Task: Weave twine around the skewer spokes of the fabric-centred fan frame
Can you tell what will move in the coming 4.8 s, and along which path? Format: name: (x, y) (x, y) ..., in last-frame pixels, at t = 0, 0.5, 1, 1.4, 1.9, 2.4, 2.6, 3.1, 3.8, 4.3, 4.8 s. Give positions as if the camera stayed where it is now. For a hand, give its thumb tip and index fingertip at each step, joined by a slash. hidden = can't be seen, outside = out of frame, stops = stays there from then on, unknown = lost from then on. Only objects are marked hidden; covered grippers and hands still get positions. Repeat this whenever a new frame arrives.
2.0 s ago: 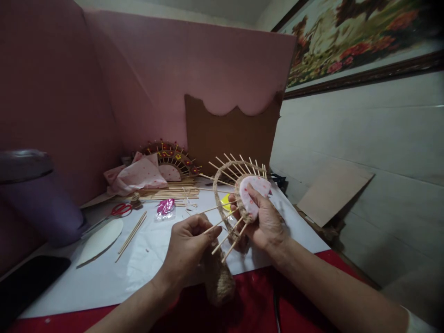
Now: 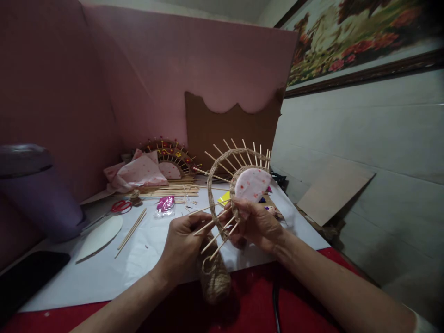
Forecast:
fan frame of skewers with pink fabric centre: (240, 189) (242, 188) (241, 189) (240, 190) (240, 189) (239, 189) (238, 189) (237, 189) (232, 193) stops
strand of jute twine: (210, 228) (208, 218) (209, 216) (211, 216) (212, 214) (209, 213) (209, 213) (207, 214) (207, 219) stops
spool of jute twine: (214, 272) (214, 272) (214, 272) (214, 272) (214, 272) (223, 260) stops
left hand: (217, 222)/(219, 223) (212, 217)/(214, 221) (210, 211)/(204, 220) (209, 215)/(209, 222) (211, 212)/(210, 221) (205, 213)/(209, 214) (205, 213)/(207, 217) (203, 216)/(203, 219) (210, 215)/(198, 230) (212, 216)/(200, 229) (211, 214)/(203, 225)
right hand: (234, 199)/(226, 207) (235, 197)/(230, 204) (235, 196)/(232, 203) (235, 197)/(231, 204) (235, 196)/(231, 204) (232, 200)/(231, 206) (231, 202)/(227, 211) (229, 204)/(224, 216) (232, 209)/(227, 219) (232, 211)/(225, 222) (231, 211)/(224, 223)

